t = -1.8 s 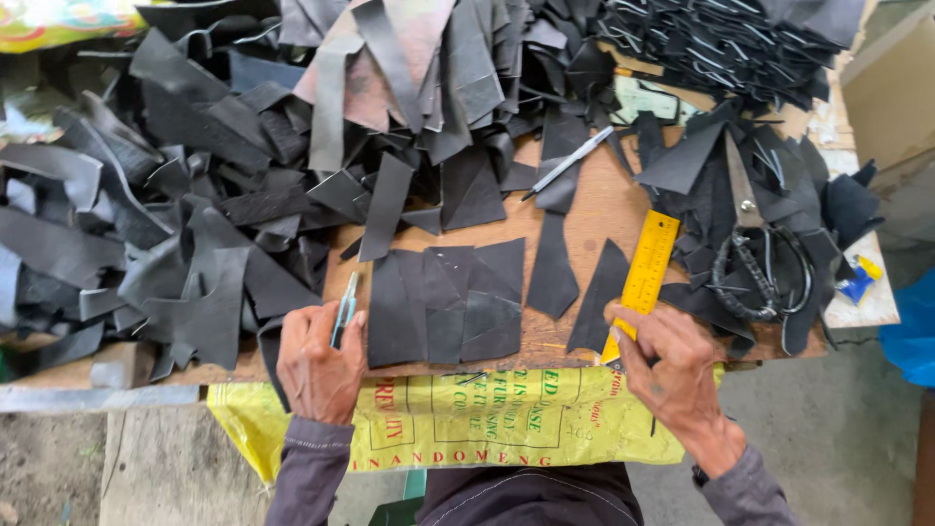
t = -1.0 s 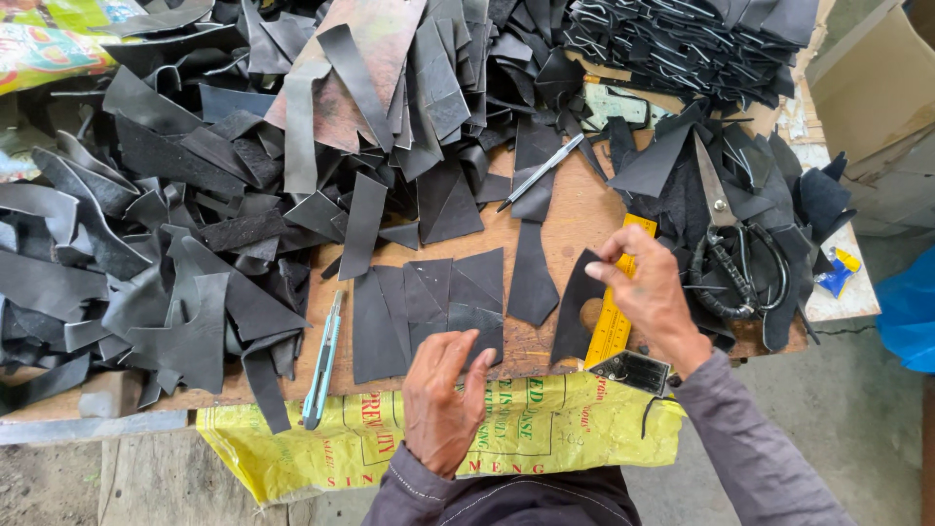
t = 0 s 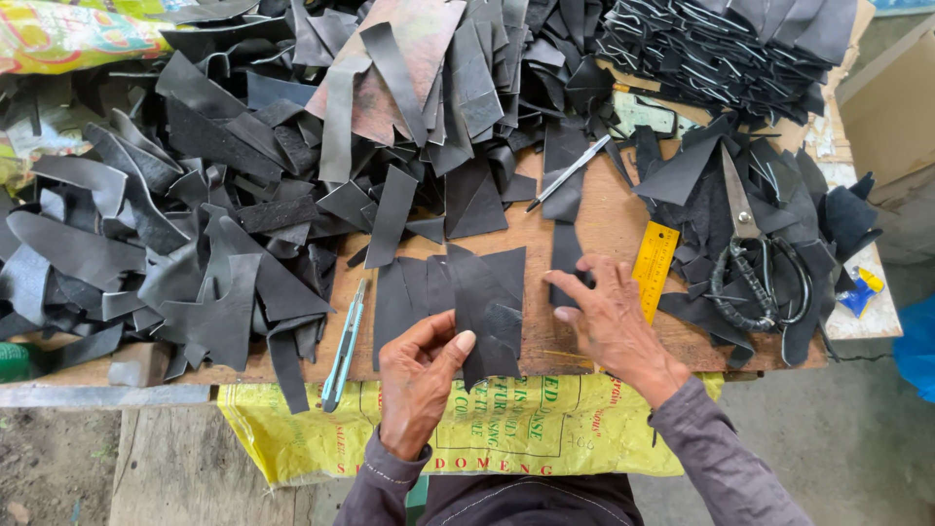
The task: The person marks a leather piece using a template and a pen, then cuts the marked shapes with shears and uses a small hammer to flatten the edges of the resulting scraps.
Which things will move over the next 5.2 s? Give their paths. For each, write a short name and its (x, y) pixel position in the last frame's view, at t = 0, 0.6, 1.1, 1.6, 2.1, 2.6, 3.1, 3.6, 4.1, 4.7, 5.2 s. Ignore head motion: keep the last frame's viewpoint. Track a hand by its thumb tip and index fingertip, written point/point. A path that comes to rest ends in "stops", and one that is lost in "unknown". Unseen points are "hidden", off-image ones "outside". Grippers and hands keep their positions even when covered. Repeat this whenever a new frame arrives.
large black-handled shears: (748, 241) (748, 241) (748, 241) (748, 241) (748, 232) (788, 273) (770, 362) (583, 430) (573, 406) (576, 405) (594, 392)
notched black leather piece: (484, 314) (482, 316) (513, 321) (532, 325) (510, 312) (502, 298) (506, 272) (548, 270) (556, 275) (559, 275) (601, 298)
tapered black leather piece: (567, 269) (570, 292) (559, 296) stops
left hand: (469, 337)/(464, 312) (468, 341)/(461, 317) (498, 349)/(498, 322) (520, 368)/(507, 318) (504, 357)/(498, 306) (493, 339)/(487, 292) (496, 319)/(491, 266) (524, 309)/(521, 251) (535, 323)/(534, 263) (539, 324)/(539, 265) (570, 341)/(578, 278)
right hand: (561, 316)/(549, 276) (572, 346)/(558, 304) (542, 376)/(535, 351) (546, 379)/(547, 370) (752, 285)/(776, 249) (849, 329)/(839, 288) (732, 456)/(728, 426) (567, 496)/(579, 483) (547, 450)/(565, 452) (560, 453)/(572, 460) (568, 433)/(578, 439)

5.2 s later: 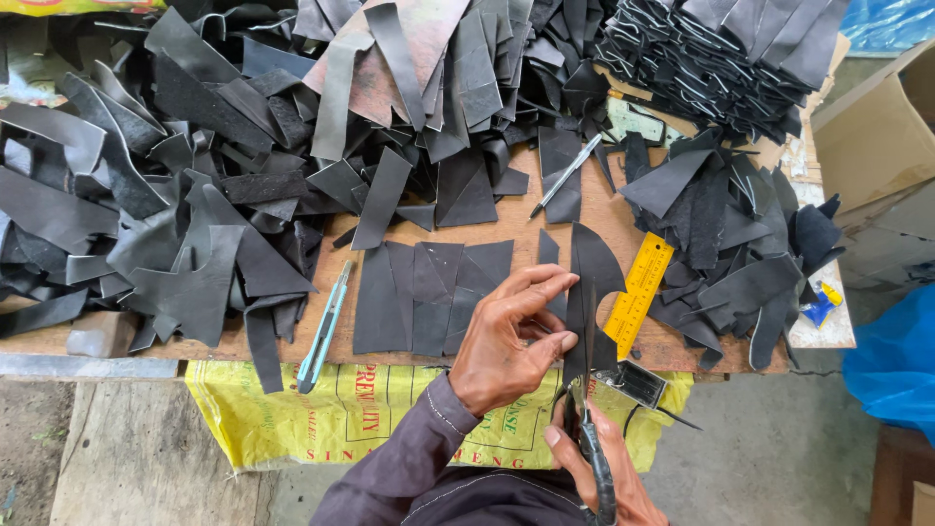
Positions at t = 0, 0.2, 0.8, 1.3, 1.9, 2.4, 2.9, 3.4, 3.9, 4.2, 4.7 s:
large black-handled shears: (579, 392) (587, 391) (589, 396) (611, 390) (617, 390) (628, 382) (659, 350) (737, 282) (713, 273) stops
notched black leather piece: (593, 300) (600, 300) (599, 297) (632, 308) (628, 304) (651, 307) (672, 282) (630, 266) stops
thin black leather sliver: hidden hidden hidden hidden hidden hidden hidden (611, 231) (494, 282) (525, 270) (538, 285)
left hand: (564, 339)/(577, 278) (571, 341)/(583, 275) (586, 271)/(588, 278) (607, 291)/(608, 298) (610, 269)/(611, 281) (623, 279)/(621, 291) (657, 238)/(656, 252) (604, 205)/(599, 223) (487, 242)/(481, 262) (514, 231)/(510, 251) (483, 307)/(476, 305)
right hand: (550, 431)/(559, 438) (560, 436)/(566, 441) (564, 433)/(570, 443) (577, 420)/(586, 423) (586, 416)/(591, 424) (591, 408)/(597, 415) (613, 371)/(616, 385) (679, 320)/(709, 338) (700, 316)/(728, 286) (632, 303)/(639, 274) (569, 277)/(574, 256)

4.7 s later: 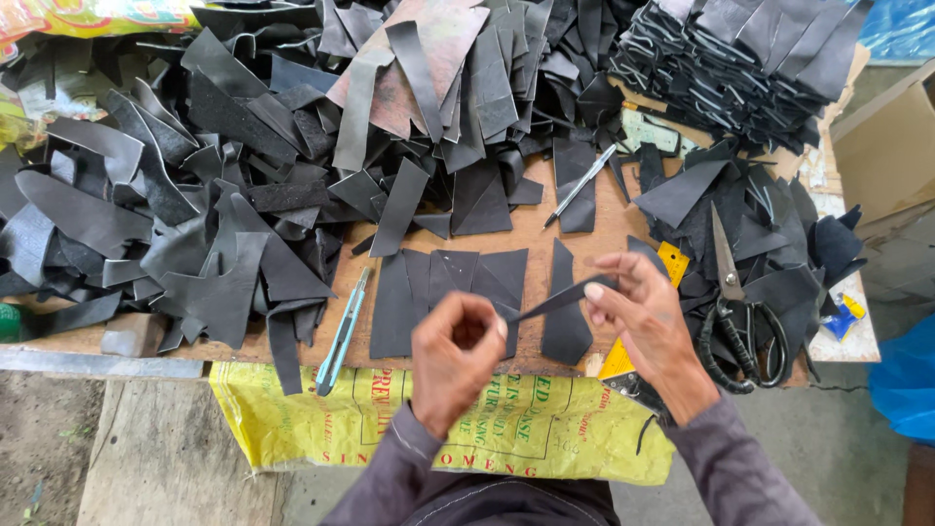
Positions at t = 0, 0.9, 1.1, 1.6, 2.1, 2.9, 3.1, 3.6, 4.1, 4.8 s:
thin black leather sliver: (560, 300) (540, 286) (541, 296) (535, 297) (533, 298) (533, 295) (533, 295) (533, 295) (533, 295) hidden
left hand: (505, 320)/(498, 317) (527, 341)/(514, 333) (511, 318)/(512, 288) (521, 328)/(525, 289) (522, 339)/(534, 297) (523, 335)/(539, 294) (523, 337)/(536, 295) (523, 328)/(535, 296) (523, 334)/(537, 300) (422, 168)/(423, 155)
right hand: (590, 292)/(596, 270) (546, 316)/(548, 287) (546, 322)/(549, 289) (548, 326)/(554, 287) (552, 372)/(556, 322) (545, 372)/(544, 305) (544, 373)/(542, 307) (550, 369)/(541, 307) (552, 357)/(541, 305) (554, 355)/(542, 300)

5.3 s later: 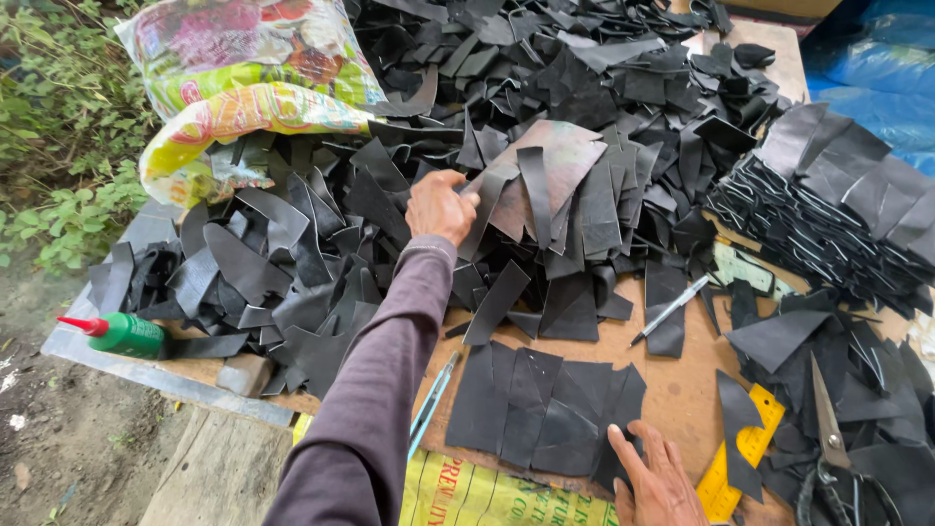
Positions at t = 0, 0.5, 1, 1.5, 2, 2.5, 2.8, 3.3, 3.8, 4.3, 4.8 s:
reddish-brown rectangular template: (535, 180) (539, 179) (552, 178) (503, 102) (572, 273) (546, 394) (545, 400) (553, 402) stops
rectangular dark leather strip: (497, 302) (497, 302) (497, 302) (497, 302) (497, 302) (497, 302) (497, 302) (497, 302) (497, 302) (499, 306) (482, 255)
left hand: (472, 196)/(459, 181) (483, 211)/(475, 181) (502, 206)/(490, 184) (487, 79)/(480, 78) (484, 227)/(471, 222) (493, 341)/(488, 332) (502, 347)/(497, 340) (510, 352)/(498, 342) (482, 384)/(464, 375) (469, 337)/(456, 334) (453, 293)/(446, 281)
right hand: (626, 484)/(613, 424) (623, 484)/(609, 424) (624, 484)/(609, 425) (623, 485)/(610, 425) (620, 480)/(616, 423) (633, 473)/(653, 408) (646, 472)/(645, 410) (645, 474)/(627, 421) (642, 474)/(627, 424) (639, 474)/(626, 425) (633, 470)/(626, 425)

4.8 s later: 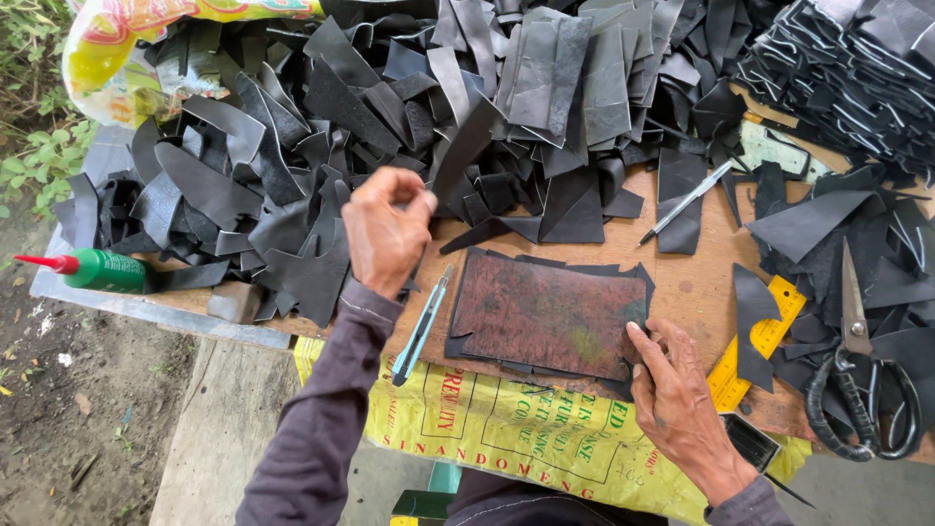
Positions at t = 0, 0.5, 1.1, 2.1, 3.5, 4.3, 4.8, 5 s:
rectangular dark leather strip: (463, 149) (421, 125) stops
left hand: (429, 198)/(420, 185) (468, 329)/(476, 288) (470, 332)/(477, 298) (423, 311)/(430, 288) (442, 351)/(446, 329) (500, 349)/(492, 291) stops
right hand: (641, 371)/(634, 327) (638, 371)/(633, 327) (634, 371)/(632, 328) (509, 319)/(496, 274) (491, 338)/(481, 275) (514, 317)/(512, 288) (505, 273)/(492, 245) (503, 262)/(497, 251)

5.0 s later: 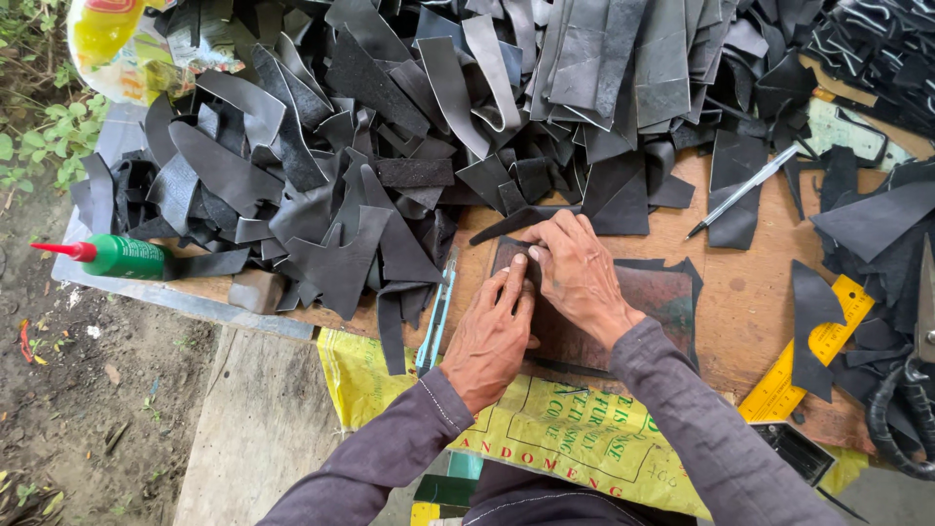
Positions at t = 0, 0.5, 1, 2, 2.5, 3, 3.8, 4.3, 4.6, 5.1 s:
left hand: (531, 341)/(526, 283) (531, 342)/(529, 287) (538, 348)/(536, 288) (478, 328)/(519, 284) (565, 358)/(567, 289) (572, 349)/(618, 310) (577, 341)/(631, 307) (556, 363)/(568, 311) (553, 357)/(567, 311) (524, 345)/(563, 314)
right hand: (536, 251)/(530, 239) (542, 247)/(534, 240) (660, 335)/(667, 298) (651, 385)/(673, 322) (651, 389)/(675, 326) (683, 364)/(704, 302) (672, 376)/(677, 316) (676, 372)/(675, 319) (676, 369)/(674, 318) (648, 356)/(660, 315)

